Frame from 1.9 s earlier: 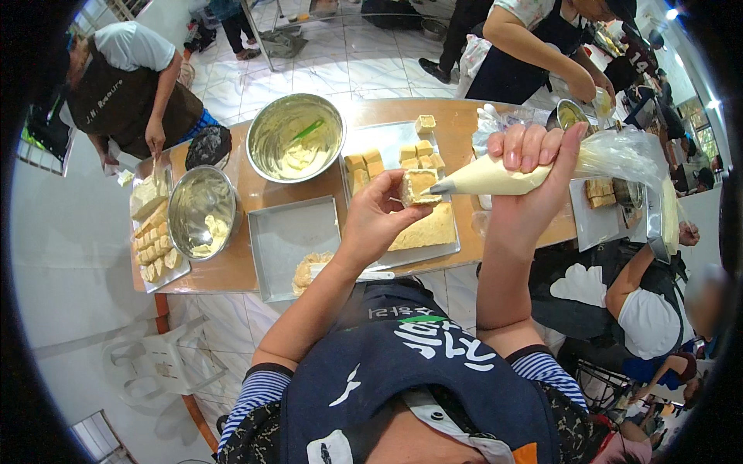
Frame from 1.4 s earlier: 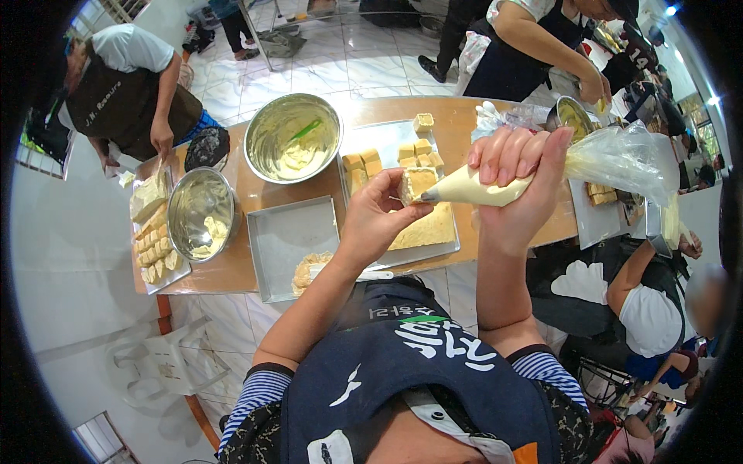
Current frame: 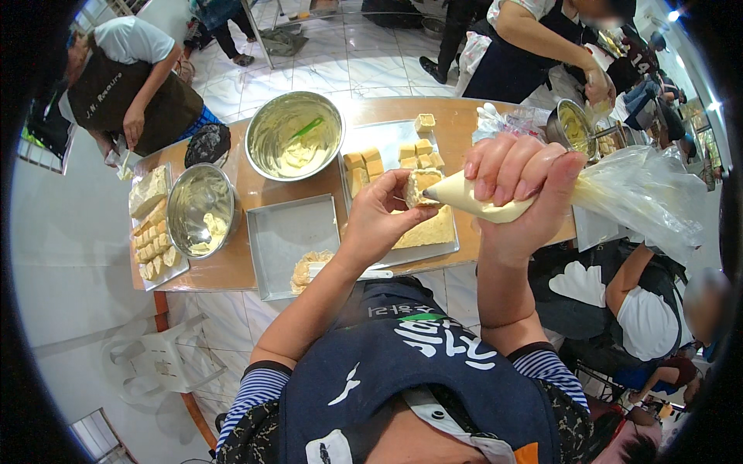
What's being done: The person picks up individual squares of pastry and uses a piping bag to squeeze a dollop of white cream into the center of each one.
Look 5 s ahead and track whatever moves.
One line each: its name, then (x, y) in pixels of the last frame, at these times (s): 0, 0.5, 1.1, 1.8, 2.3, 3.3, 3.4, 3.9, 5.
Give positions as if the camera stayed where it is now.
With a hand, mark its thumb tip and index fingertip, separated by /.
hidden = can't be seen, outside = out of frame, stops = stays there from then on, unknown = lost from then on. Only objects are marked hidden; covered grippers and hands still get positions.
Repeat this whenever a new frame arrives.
piping bag of cream: (497, 195) (493, 197) (492, 200) (532, 182) (546, 197) (537, 189) (536, 188) stops
yellow pastry square: (426, 187) (425, 187) (425, 187) (377, 167) (392, 126) (399, 127) (400, 127) (404, 127) (405, 132)
right hand: (584, 165)/(524, 193) (569, 162)/(517, 204) (572, 174)/(515, 212) (595, 153)/(570, 177) (595, 175)/(576, 194) (582, 166)/(565, 183) (580, 165)/(564, 181) (579, 165)/(562, 181) (575, 159)/(559, 179)

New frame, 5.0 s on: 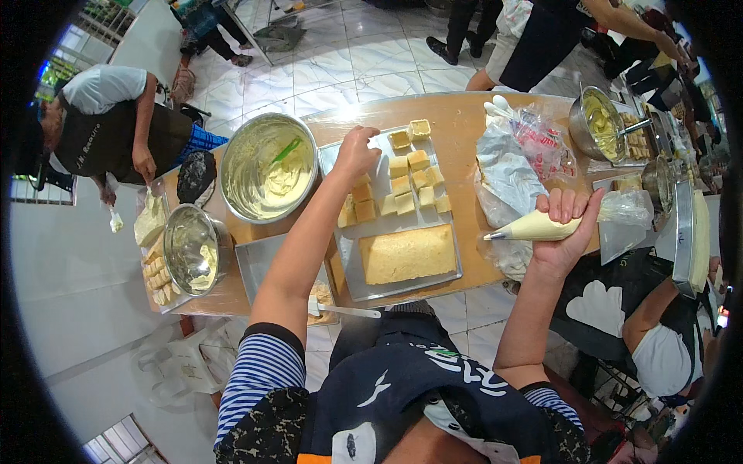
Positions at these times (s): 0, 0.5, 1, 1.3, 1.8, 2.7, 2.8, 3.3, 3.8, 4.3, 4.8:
piping bag of cream: (543, 225) (549, 229) (546, 227) (546, 228) (541, 227) (526, 235) (523, 235) (516, 254) (500, 242) (490, 292) (490, 316)
yellow pastry square: (399, 166) (399, 166) (399, 166) (399, 166) (399, 166) (377, 169) (381, 183) (366, 221) (361, 230) (397, 255) (403, 261)
left hand: (378, 151)/(376, 132) (390, 151)/(388, 131) (390, 148)/(391, 130) (387, 149)/(388, 130) (384, 166)/(384, 151) (363, 175)/(381, 156) (365, 191)/(382, 164) (362, 237)/(377, 212) (363, 246)/(366, 216) (402, 273)/(404, 234) (410, 283)/(409, 240)
right hand: (603, 191)/(579, 219) (607, 197)/(583, 224) (605, 195)/(581, 221) (606, 196)/(581, 223) (601, 193)/(575, 221) (590, 193)/(564, 227) (589, 188)/(561, 224) (585, 203)/(554, 242) (556, 201)/(527, 232) (600, 244)/(538, 286) (606, 275)/(535, 312)

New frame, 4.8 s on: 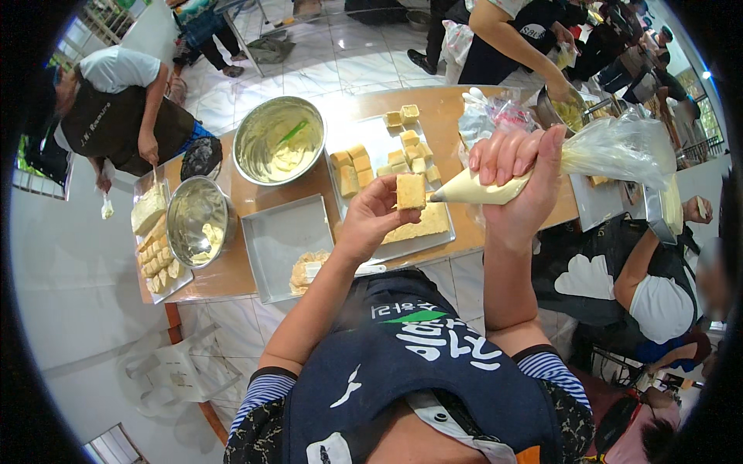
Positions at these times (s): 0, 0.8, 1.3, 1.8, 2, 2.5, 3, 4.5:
piping bag of cream: (492, 186) (513, 190) (519, 194) (516, 192) (512, 191) (502, 190) (500, 192) (493, 184)
right hand: (563, 134)/(525, 174) (591, 148)/(555, 179) (597, 150)/(561, 184) (593, 148)/(557, 183) (592, 147)/(554, 180) (577, 143)/(539, 181) (573, 144)/(537, 182) (563, 126)/(534, 169)

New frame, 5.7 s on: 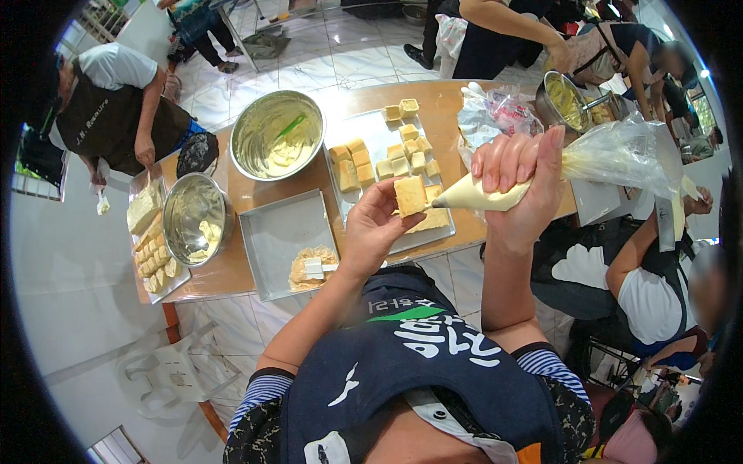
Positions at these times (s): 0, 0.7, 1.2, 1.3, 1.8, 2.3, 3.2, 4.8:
piping bag of cream: hidden (497, 193) (500, 191) (500, 192) (504, 188) (506, 186) (509, 182) (503, 187)
yellow pastry square: (411, 196) (416, 202) (417, 206) (417, 206) (421, 206) (421, 209) (422, 211) (421, 215)
left hand: (423, 215)/(412, 184) (424, 223)/(415, 186) (426, 226)/(418, 189) (427, 224)/(418, 188) (428, 226)/(422, 189) (428, 230)/(421, 191) (431, 232)/(422, 191) (428, 236)/(419, 195)

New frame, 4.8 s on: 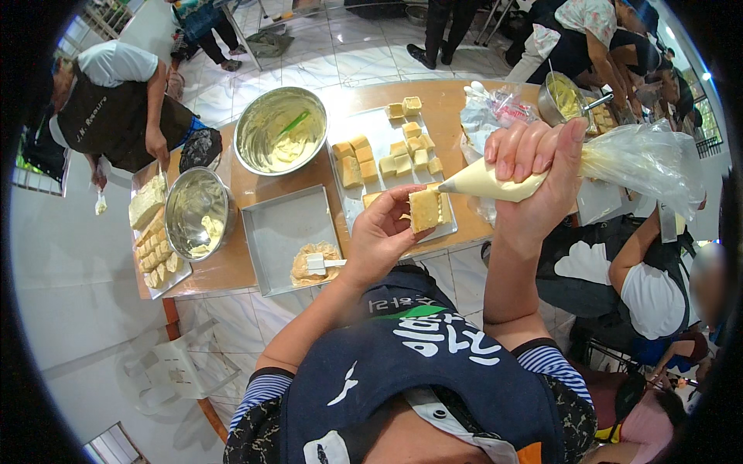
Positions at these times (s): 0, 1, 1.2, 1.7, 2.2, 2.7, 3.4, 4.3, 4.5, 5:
piping bag of cream: (506, 180) (499, 178) (503, 178) (499, 181) (495, 185) (490, 188) (478, 188) stops

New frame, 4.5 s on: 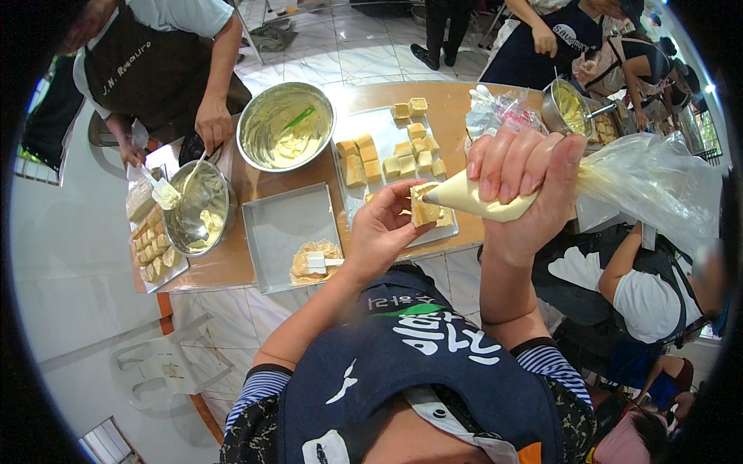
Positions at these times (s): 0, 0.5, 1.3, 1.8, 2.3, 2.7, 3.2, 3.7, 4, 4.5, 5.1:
piping bag of cream: (495, 195) (490, 196) (483, 192) (481, 193) (480, 197) (478, 200) (480, 199) (472, 195) (492, 191) (477, 203) (472, 212)
yellow pastry square: (425, 206) (423, 202) (422, 196) (420, 193) (418, 191) (417, 190) (414, 186) (416, 190) stops
right hand: (584, 144)/(532, 188) (579, 146)/(527, 194) (569, 140)/(519, 192) (568, 143)/(516, 192) (567, 144)/(515, 197) (566, 147)/(514, 200) (568, 150)/(516, 199) (564, 146)/(511, 193) (590, 146)/(537, 188) (575, 155)/(519, 199) (574, 163)/(515, 211)

